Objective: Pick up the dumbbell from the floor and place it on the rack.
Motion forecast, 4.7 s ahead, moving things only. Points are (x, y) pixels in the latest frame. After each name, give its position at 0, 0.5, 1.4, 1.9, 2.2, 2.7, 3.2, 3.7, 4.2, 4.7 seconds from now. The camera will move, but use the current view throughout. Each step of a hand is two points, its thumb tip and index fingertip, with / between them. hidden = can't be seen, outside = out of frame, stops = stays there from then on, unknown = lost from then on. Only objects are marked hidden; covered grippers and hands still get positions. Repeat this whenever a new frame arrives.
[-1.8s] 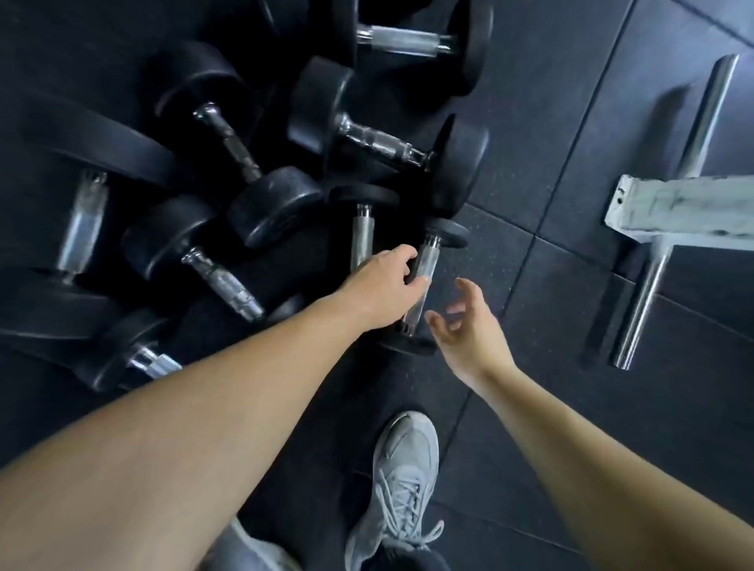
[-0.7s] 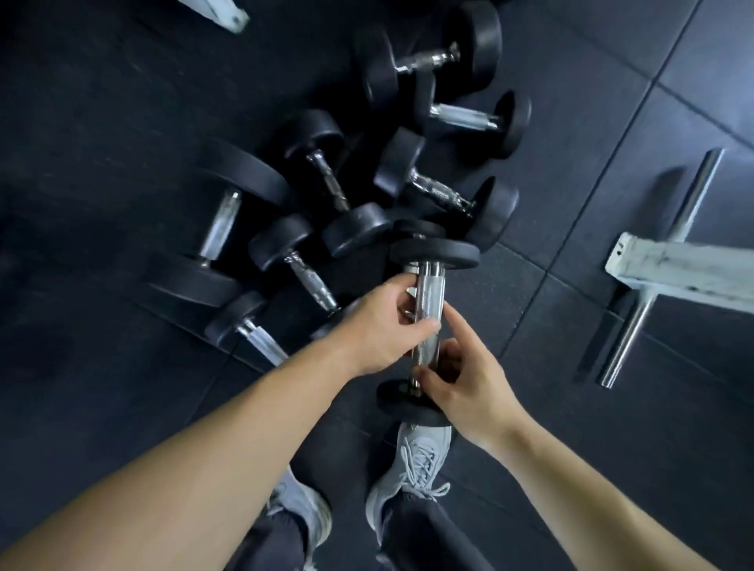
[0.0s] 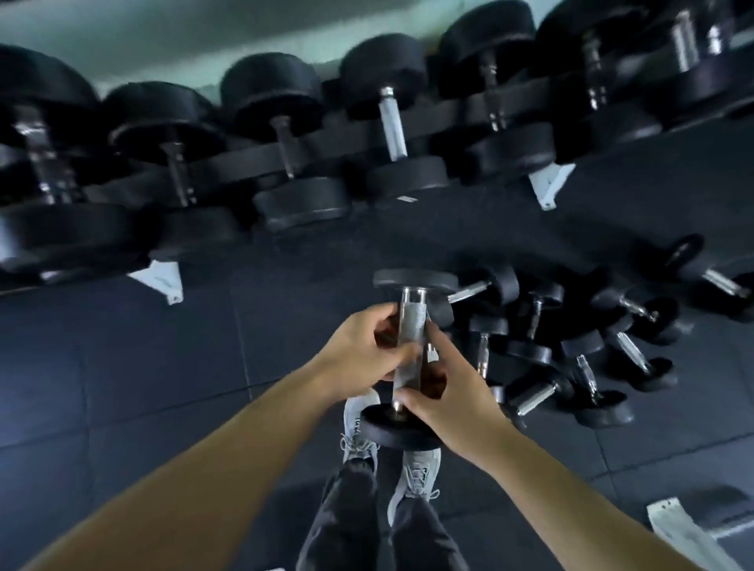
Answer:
small thin-headed black dumbbell: (409, 353) outside outside outside outside outside outside stops
left hand: (413, 348)/(419, 327) (23, 315)/(34, 283) outside outside outside outside outside outside (83, 406)/(123, 379) (437, 397)/(438, 378)
right hand: (395, 389)/(415, 310) outside outside outside outside outside outside outside (48, 459)/(127, 437) (456, 479)/(479, 479)

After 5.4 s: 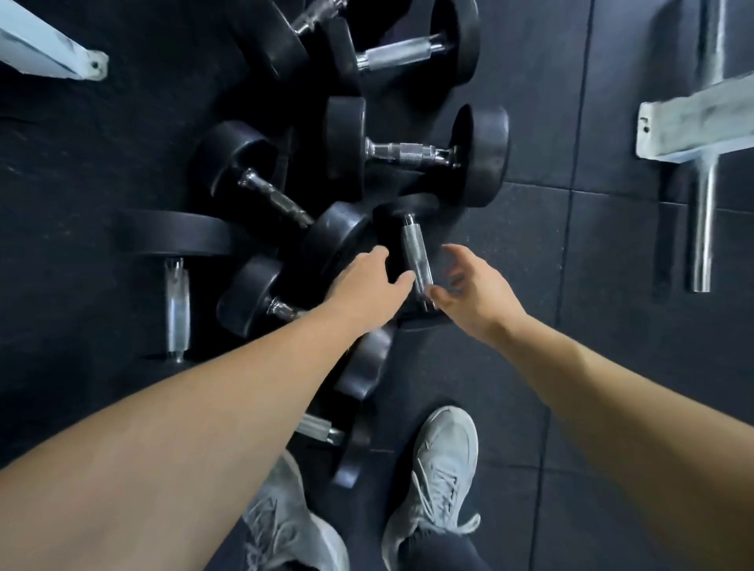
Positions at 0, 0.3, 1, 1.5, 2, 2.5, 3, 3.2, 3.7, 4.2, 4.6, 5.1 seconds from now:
small thin-headed black dumbbell: (417, 261) (417, 262) (421, 293) hidden hidden hidden hidden hidden hidden hidden hidden hidden
left hand: (412, 272)/(385, 254) (421, 252)/(411, 247) (432, 285)/(423, 265) unknown
right hand: (428, 288)/(443, 246) (418, 282)/(419, 238) (424, 335)/(413, 242) unknown

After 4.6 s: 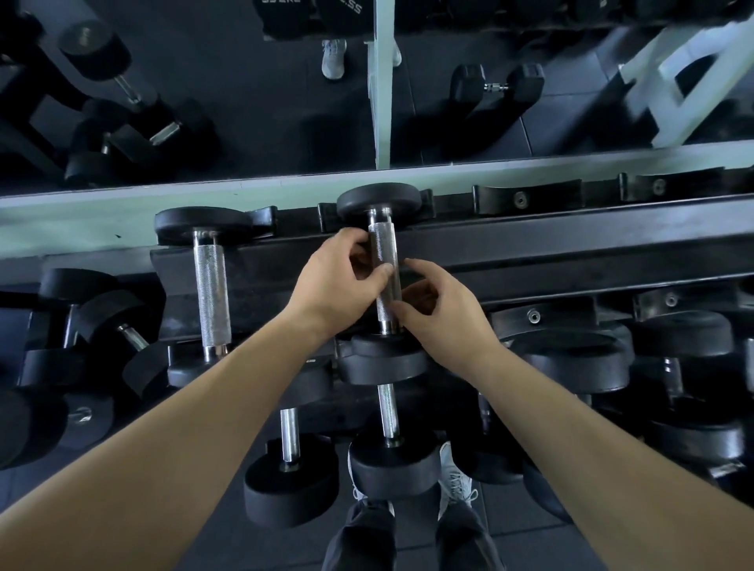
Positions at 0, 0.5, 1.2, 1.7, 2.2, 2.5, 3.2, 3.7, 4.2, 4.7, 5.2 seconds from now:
medium black dumbbell with contoured chrome handle: (741, 544) (741, 544) (741, 544) (741, 544) (741, 544) (741, 544) (741, 546) outside outside outside (692, 393)
left hand: (389, 264)/(375, 240) (582, 332)/(578, 296) outside outside outside/(748, 529) (747, 538)/(725, 532) (746, 546)/(739, 537) outside outside outside (668, 363)/(654, 354)
right hand: (391, 300)/(404, 259) (571, 376)/(587, 342) outside outside outside (744, 559)/(740, 539) (745, 566)/(739, 538) outside outside outside (700, 431)/(673, 388)

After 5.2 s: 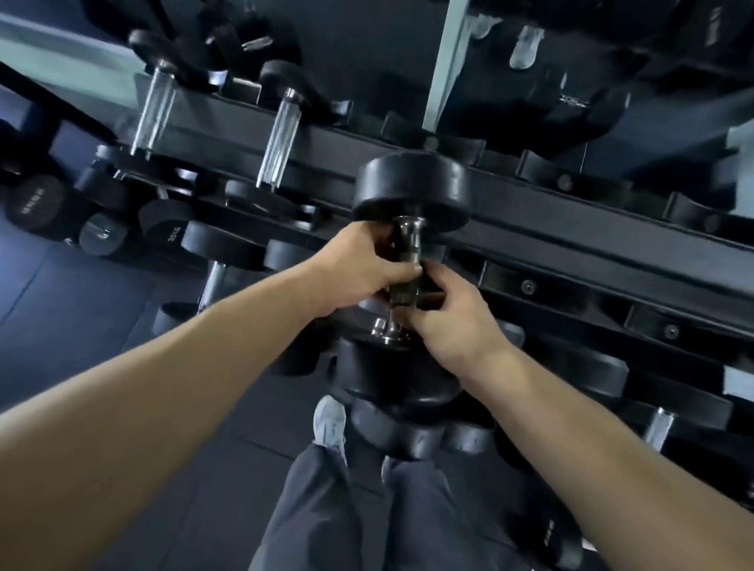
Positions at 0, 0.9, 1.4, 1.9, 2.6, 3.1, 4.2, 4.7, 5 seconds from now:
medium black dumbbell with contoured chrome handle: (403, 283) (404, 165) (414, 180) stops
left hand: (416, 269)/(412, 261) (416, 165)/(413, 164) (424, 179)/(422, 173) (455, 191)/(456, 172) outside outside outside outside outside
right hand: (390, 309)/(390, 271) (393, 190)/(402, 152) (406, 205)/(422, 166) (433, 223)/(463, 203) outside outside outside outside outside

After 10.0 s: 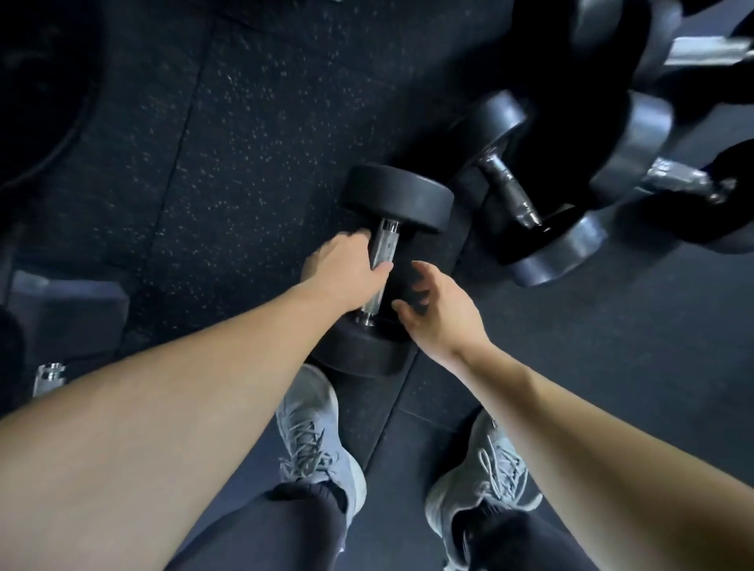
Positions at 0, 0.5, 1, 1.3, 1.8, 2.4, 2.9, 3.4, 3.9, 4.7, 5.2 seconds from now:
large black dumbbell with straight chrome handle: (379, 271) (374, 271) (372, 273) (385, 305) hidden hidden hidden hidden hidden hidden hidden
left hand: (390, 261)/(367, 241) (395, 255)/(385, 249) (393, 255)/(387, 251) (403, 281)/(392, 283) unknown
right hand: (396, 303)/(412, 263) (363, 309)/(370, 276) (364, 307)/(369, 282) (377, 342)/(381, 309) unknown

